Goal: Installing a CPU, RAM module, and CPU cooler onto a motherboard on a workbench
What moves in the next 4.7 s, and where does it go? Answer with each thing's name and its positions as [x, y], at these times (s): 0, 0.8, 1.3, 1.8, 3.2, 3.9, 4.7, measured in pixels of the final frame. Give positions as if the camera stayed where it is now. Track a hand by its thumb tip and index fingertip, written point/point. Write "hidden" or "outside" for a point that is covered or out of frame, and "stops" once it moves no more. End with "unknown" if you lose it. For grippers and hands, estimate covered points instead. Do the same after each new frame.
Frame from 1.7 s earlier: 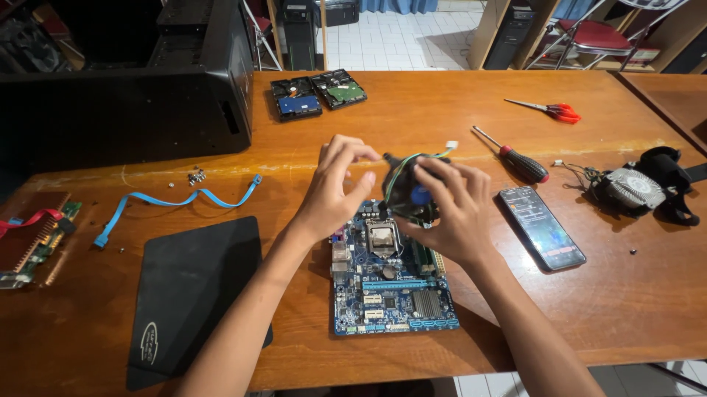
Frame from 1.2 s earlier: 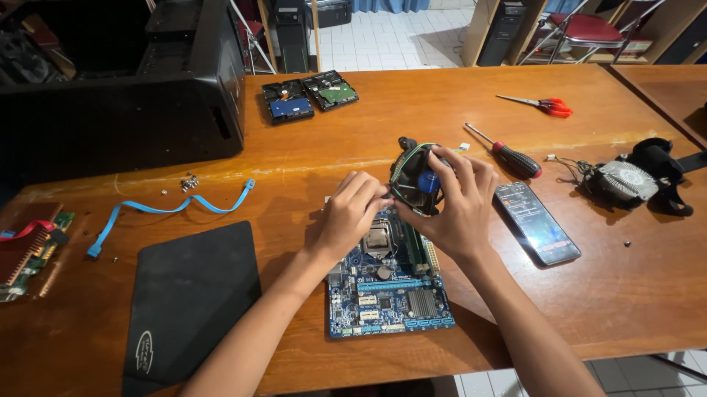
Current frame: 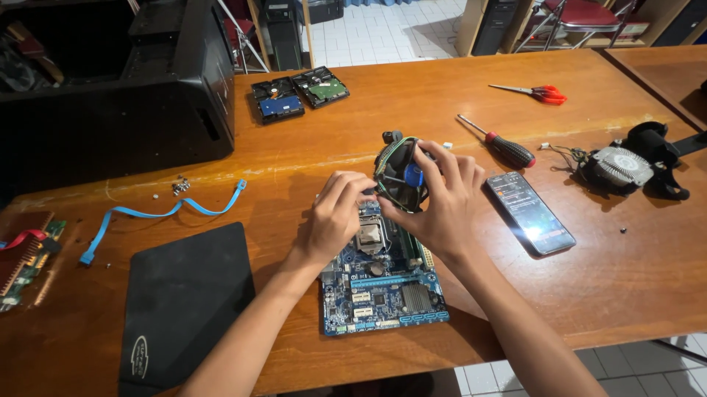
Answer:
black CPU cooler fan with blue label: [405, 174] [413, 173] [412, 173] [405, 179] [412, 172] [399, 184] [382, 200]
left hand: [373, 189]/[376, 185] [380, 188]/[380, 180] [381, 190]/[381, 182] [363, 188]/[355, 136] [381, 194]/[378, 184] [390, 225]/[401, 149] [370, 167]/[372, 147]
right hand: [381, 194]/[413, 148] [388, 193]/[423, 149] [388, 193]/[421, 148] [386, 206]/[401, 156] [389, 191]/[416, 146] [397, 208]/[390, 166] [383, 229]/[372, 187]

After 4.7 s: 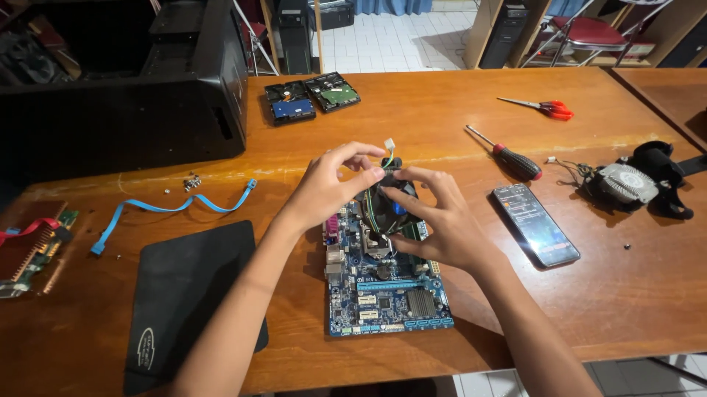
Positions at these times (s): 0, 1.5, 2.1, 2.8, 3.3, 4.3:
black CPU cooler fan with blue label: [392, 204] [385, 199] [401, 184] [377, 212] [374, 223] [372, 189]
left hand: [383, 172]/[385, 152] [345, 210]/[332, 195] [342, 210]/[332, 197] [362, 249]/[361, 161] [363, 251]/[386, 173] [354, 201]/[355, 158]
right hand: [392, 233]/[383, 192] [382, 205]/[384, 174] [405, 199]/[401, 154] [391, 247]/[365, 193] [396, 242]/[362, 219] [355, 214]/[385, 142]

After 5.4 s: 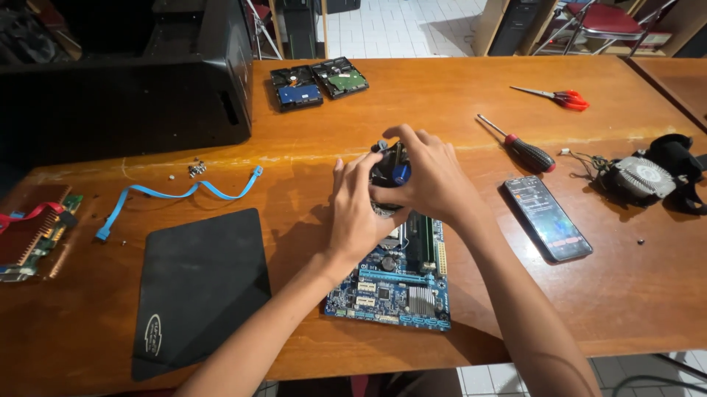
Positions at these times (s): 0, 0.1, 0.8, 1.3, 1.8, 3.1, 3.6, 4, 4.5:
black CPU cooler fan with blue label: [393, 176] [394, 176] [387, 173] [402, 177] [395, 196] [399, 210] [396, 213] stops
left hand: [410, 205]/[383, 154] [406, 204]/[382, 169] [383, 196]/[372, 173] [369, 166]/[362, 148] [357, 200]/[345, 177] [362, 185]/[349, 182] [357, 182]/[346, 181] [364, 179]/[346, 182] [382, 232]/[349, 170]
right hand: [370, 195]/[384, 134] [379, 203]/[384, 139] [379, 200]/[393, 156] [401, 202]/[409, 161] [394, 201]/[393, 184] [407, 230]/[404, 197] [405, 238]/[402, 199] [400, 238]/[398, 198] [388, 241]/[391, 199]

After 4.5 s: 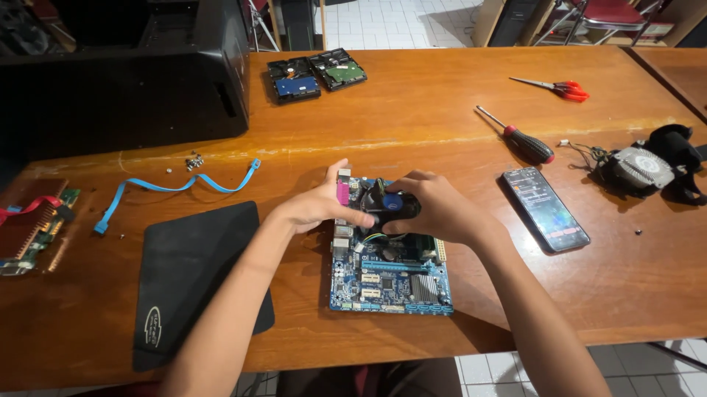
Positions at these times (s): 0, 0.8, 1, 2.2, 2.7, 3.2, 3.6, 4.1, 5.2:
black CPU cooler fan with blue label: [389, 206] [394, 204] [393, 200] [376, 199] [377, 196] [379, 199] [377, 198] [373, 200] [383, 200]
blue motherboard: [390, 244] [393, 242] [392, 237] [378, 232] [379, 229] [380, 229] [380, 228] [380, 232] [387, 229]
left hand: [379, 224]/[347, 163] [371, 230]/[355, 161] [375, 233]/[354, 153] [350, 176]/[336, 184] [361, 165]/[344, 173] [358, 170]/[343, 175] [358, 170]/[344, 174] [361, 174]/[355, 180] [364, 170]/[355, 174]
right hand: [386, 234]/[389, 192] [403, 240]/[431, 208] [422, 227]/[439, 190] [420, 226]/[426, 206] [415, 226]/[422, 196] [393, 229]/[400, 197] [392, 228]/[399, 198] [390, 229]/[404, 191] [393, 227]/[395, 205]

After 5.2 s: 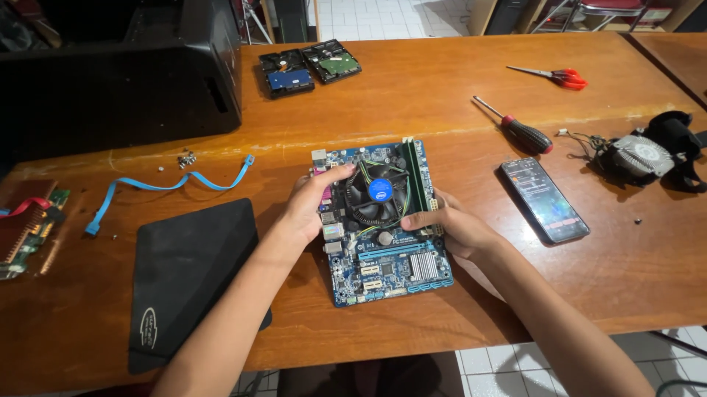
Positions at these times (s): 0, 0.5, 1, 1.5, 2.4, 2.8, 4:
black CPU cooler fan with blue label: [379, 195] [374, 195] [381, 203] [387, 196] [399, 184] [401, 184] [394, 184]
blue motherboard: [383, 225] [381, 227] [384, 239] [390, 230] [398, 217] [400, 215] [395, 211]
left hand: [359, 165]/[350, 169] [356, 166]/[348, 172] [369, 176]/[361, 183] [366, 177]/[363, 180] [384, 206]/[365, 197] [379, 202]/[361, 195] [369, 211]/[359, 203]
right hand: [389, 223]/[391, 200] [408, 211]/[427, 187] [387, 171]/[401, 170] [404, 167]/[413, 160] [420, 156]/[434, 154] [427, 149]/[435, 150] [442, 146]/[442, 144]

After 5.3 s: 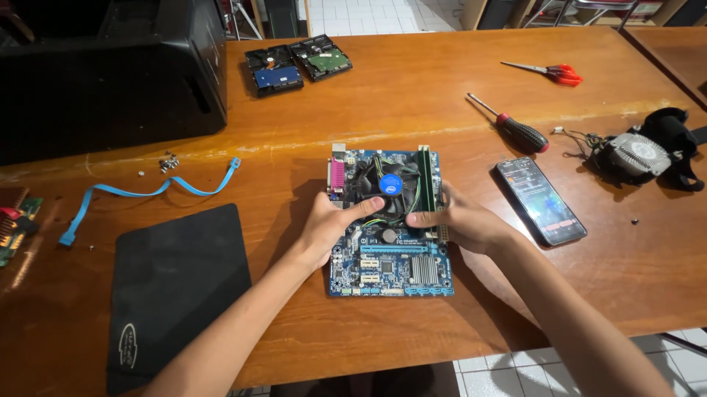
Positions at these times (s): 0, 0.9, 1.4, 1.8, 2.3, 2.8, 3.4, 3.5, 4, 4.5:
left hand: [382, 203]/[354, 206] [379, 203]/[347, 207] [374, 200]/[341, 209] [373, 198]/[341, 205] [376, 197]/[343, 206] [397, 201]/[363, 182] [382, 208]/[348, 184] [389, 204]/[354, 179] [394, 207]/[358, 181] [389, 202]/[355, 183]
right hand: [399, 218]/[416, 184] [411, 222]/[433, 182] [408, 221]/[417, 213] [408, 217]/[417, 212] [411, 219]/[413, 211] [405, 219]/[406, 192] [419, 211]/[425, 174] [417, 214]/[426, 181] [420, 214]/[432, 187] [415, 215]/[436, 175]

